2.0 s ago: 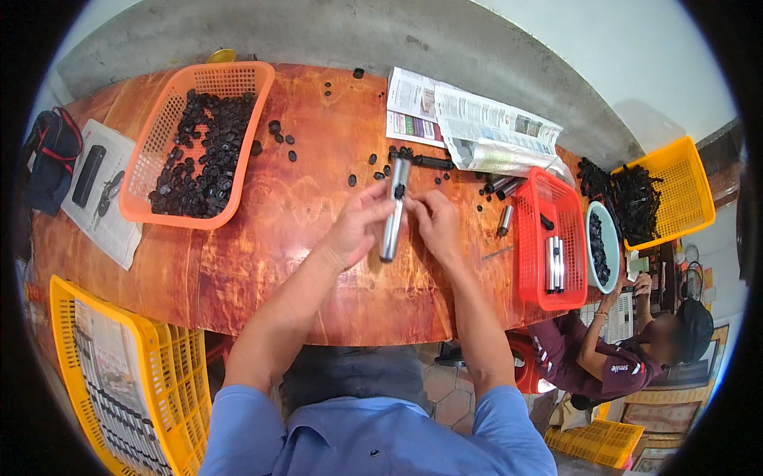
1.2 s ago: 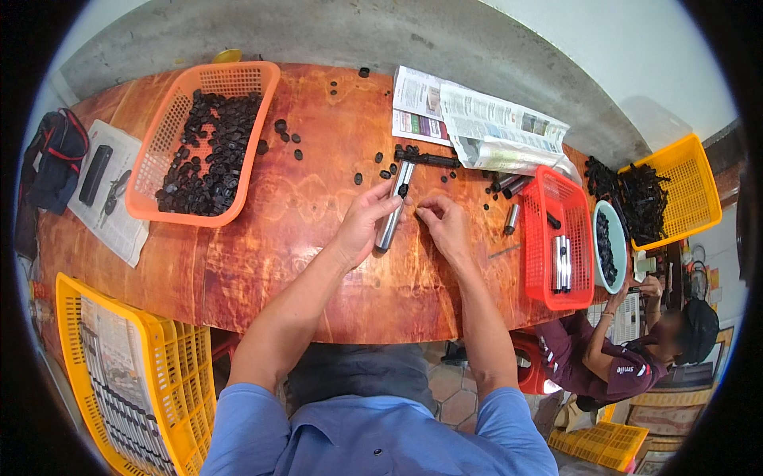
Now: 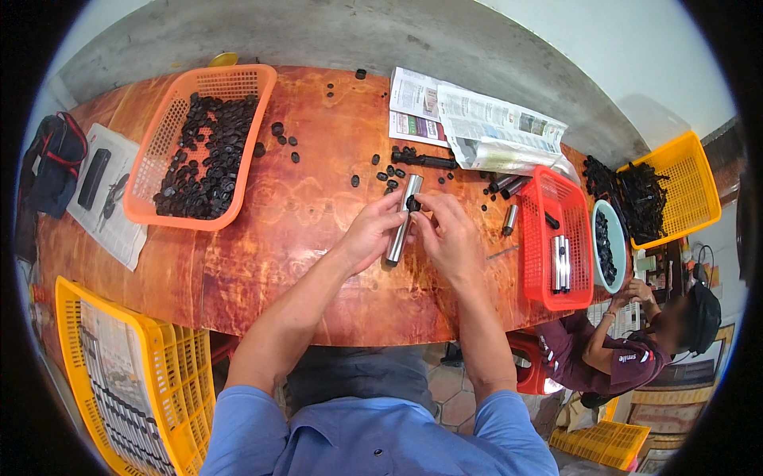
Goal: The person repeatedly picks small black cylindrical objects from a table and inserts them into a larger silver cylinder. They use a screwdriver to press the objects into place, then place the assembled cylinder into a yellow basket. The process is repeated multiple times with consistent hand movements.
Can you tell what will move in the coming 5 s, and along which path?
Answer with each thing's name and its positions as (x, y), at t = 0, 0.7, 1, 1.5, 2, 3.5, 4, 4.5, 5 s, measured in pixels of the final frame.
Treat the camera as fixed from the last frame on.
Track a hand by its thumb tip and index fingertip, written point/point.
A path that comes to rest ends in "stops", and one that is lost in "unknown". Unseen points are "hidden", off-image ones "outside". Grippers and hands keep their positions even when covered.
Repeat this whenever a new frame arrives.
silver metal cylinder: (403, 220) (397, 233) (397, 235) (412, 243) (403, 252) (395, 262) stops
left hand: (404, 210)/(416, 190) (403, 204)/(420, 216) (408, 208)/(417, 226) (424, 228)/(427, 244) (405, 261)/(411, 241) (393, 270)/(403, 250) (390, 277)/(396, 259) stops
right hand: (420, 214)/(422, 198) (435, 203)/(437, 188) (423, 205)/(421, 191) (443, 219)/(441, 203) (434, 244)/(425, 233) (406, 223)/(417, 205) (408, 225)/(425, 202) stops

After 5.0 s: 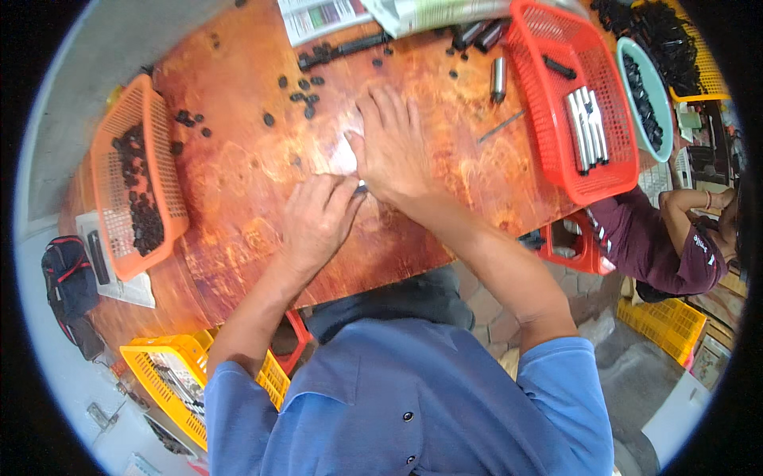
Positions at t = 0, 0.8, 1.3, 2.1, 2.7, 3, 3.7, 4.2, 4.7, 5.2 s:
silver metal cylinder: (359, 188) (372, 214) (348, 180) (348, 178) (346, 183) (341, 177) (160, 264) (174, 380) (186, 381) hidden
left hand: (356, 198)/(352, 183) (385, 242)/(385, 217) (368, 201)/(360, 171) (365, 196)/(353, 169) (358, 194)/(349, 166) (358, 192)/(346, 166) (172, 277)/(146, 243) (175, 373)/(166, 372) (189, 377)/(181, 377) (188, 383)/(179, 381)
right hand: (352, 134)/(367, 94) (386, 109)/(384, 98) (384, 113)/(382, 104) (381, 120)/(382, 109) (380, 122)/(382, 108) (382, 120)/(382, 107) (404, 96)/(404, 83) (402, 95)/(402, 82) (406, 95)/(406, 80) (388, 117)/(389, 107)

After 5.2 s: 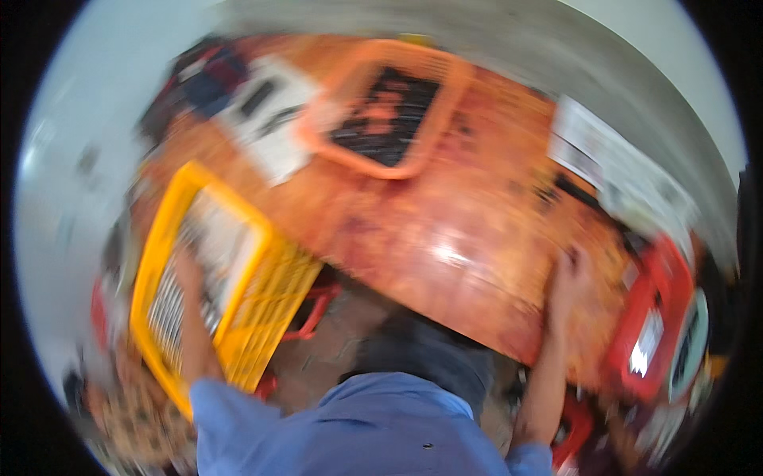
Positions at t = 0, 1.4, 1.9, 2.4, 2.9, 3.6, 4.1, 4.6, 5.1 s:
silver metal cylinder: hidden (652, 338) (542, 249) (537, 240) (530, 233) (527, 244) (531, 251) stops
thin metal screwdriver: (611, 307) (611, 307) (611, 307) (611, 307) (611, 307) (591, 297) (593, 282) (582, 260) (581, 259)
left hand: (192, 254)/(187, 243) (523, 219)/(531, 216) (543, 245)/(555, 236) (542, 237)/(547, 222) (537, 225)/(542, 217) (533, 233)/(542, 229) (537, 238)/(546, 235) (540, 244)/(550, 238) (540, 247)/(551, 236)
right hand: (563, 253)/(566, 248) (644, 344)/(646, 345) (541, 264)/(533, 249) (540, 253)/(525, 247) (573, 244)/(576, 237) (594, 300)/(601, 291) (588, 283)/(594, 273) (593, 267)/(586, 258) (589, 266)/(582, 257)

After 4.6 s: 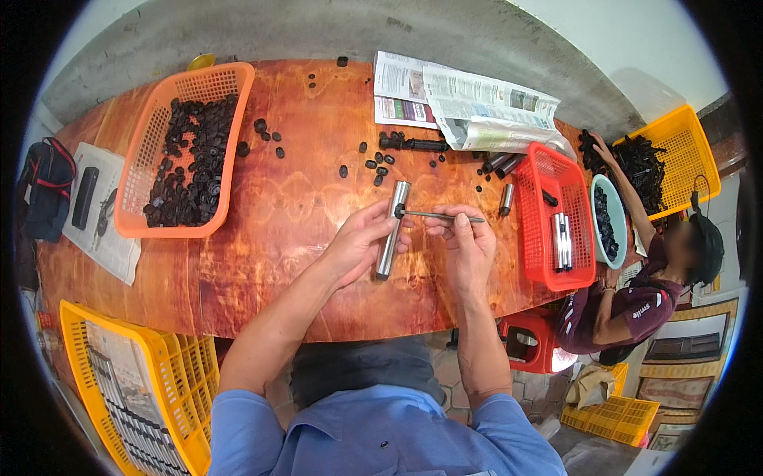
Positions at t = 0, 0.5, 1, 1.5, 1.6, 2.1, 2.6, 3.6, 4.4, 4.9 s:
thin metal screwdriver: (445, 215) (442, 218) (437, 220) (439, 220) (439, 221) (441, 221) (442, 222) (428, 223) (454, 225) (470, 226)
right hand: (461, 215)/(450, 209) (455, 218)/(444, 212) (442, 217)/(434, 213) (406, 221)/(400, 212) (404, 222)/(397, 212) (453, 221)/(443, 216) (450, 224)/(441, 216) (425, 223)/(423, 216) (402, 228)/(402, 220) (472, 231)/(464, 224)

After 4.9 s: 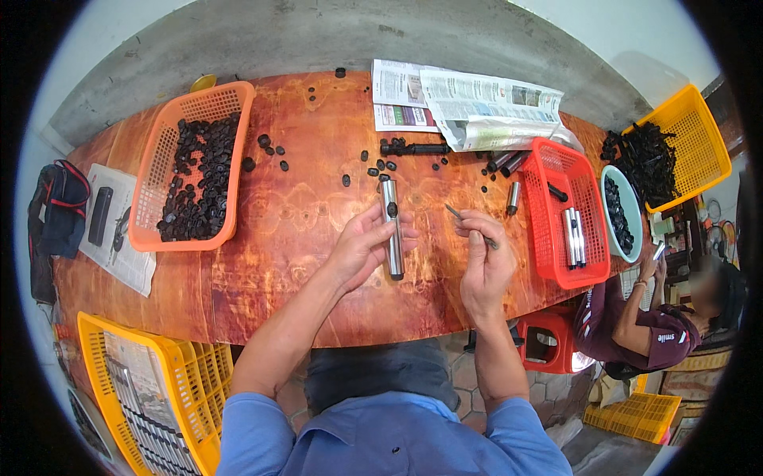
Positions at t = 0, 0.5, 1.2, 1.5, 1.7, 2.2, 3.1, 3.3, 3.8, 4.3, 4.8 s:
silver metal cylinder: (392, 230) (395, 234) (396, 233) (393, 230) (390, 229) (398, 236) (399, 237) (387, 229) (359, 210) (337, 201) (370, 213)
small black oval cap: (385, 177) (385, 177) (385, 177) (385, 177) (385, 177) (385, 177) (385, 177) (385, 177) (385, 177) (386, 176) (409, 197)
thin metal screwdriver: (471, 226) (433, 236) (417, 242) (428, 238) (436, 236) (455, 229) (457, 238) (494, 238) (509, 237) (520, 236) (520, 236)
left hand: (395, 220)/(400, 207) (398, 226)/(407, 206) (400, 229)/(402, 204) (400, 229)/(397, 199) (398, 229)/(395, 200) (400, 228)/(410, 207) (402, 230)/(411, 213) (390, 223)/(394, 200) (355, 198)/(362, 179) (325, 183)/(336, 169) (365, 198)/(375, 186)
right hand: (474, 232)/(465, 225) (434, 239)/(428, 234) (413, 245)/(411, 236) (405, 248)/(400, 236) (400, 246)/(394, 236) (464, 232)/(453, 224) (466, 239)/(456, 231) (489, 245)/(491, 231) (517, 246)/(516, 226) (397, 193)/(389, 178) (418, 199)/(412, 188)

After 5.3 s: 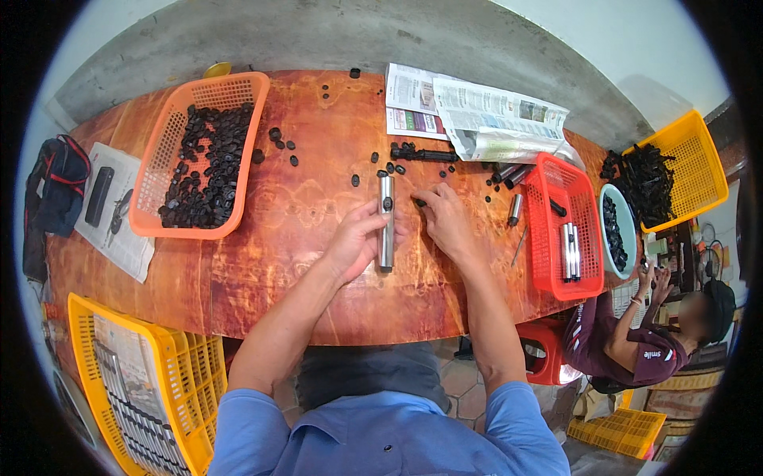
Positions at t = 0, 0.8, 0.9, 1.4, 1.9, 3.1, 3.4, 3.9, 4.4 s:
silver metal cylinder: (386, 223) (394, 230) (395, 233) (394, 235) (391, 239) (410, 249) (407, 251) (394, 250) (394, 257)
small black oval cap: (420, 201) (414, 208) (405, 214) hidden hidden hidden hidden hidden hidden
left hand: (387, 212)/(394, 203) (392, 215)/(407, 204) (394, 215)/(409, 203) (393, 215)/(409, 209) (394, 215)/(409, 216) (415, 246)/(422, 244) (413, 257)/(418, 238) (389, 258)/(401, 238) (390, 263)/(403, 242)
right hand: (425, 206)/(422, 193) (418, 218)/(421, 204) (411, 222)/(413, 208) (408, 230)/(408, 213) (416, 227)/(419, 208) (441, 232)/(437, 209) (438, 237)/(428, 224) (419, 253)/(413, 238) (422, 261)/(418, 247)

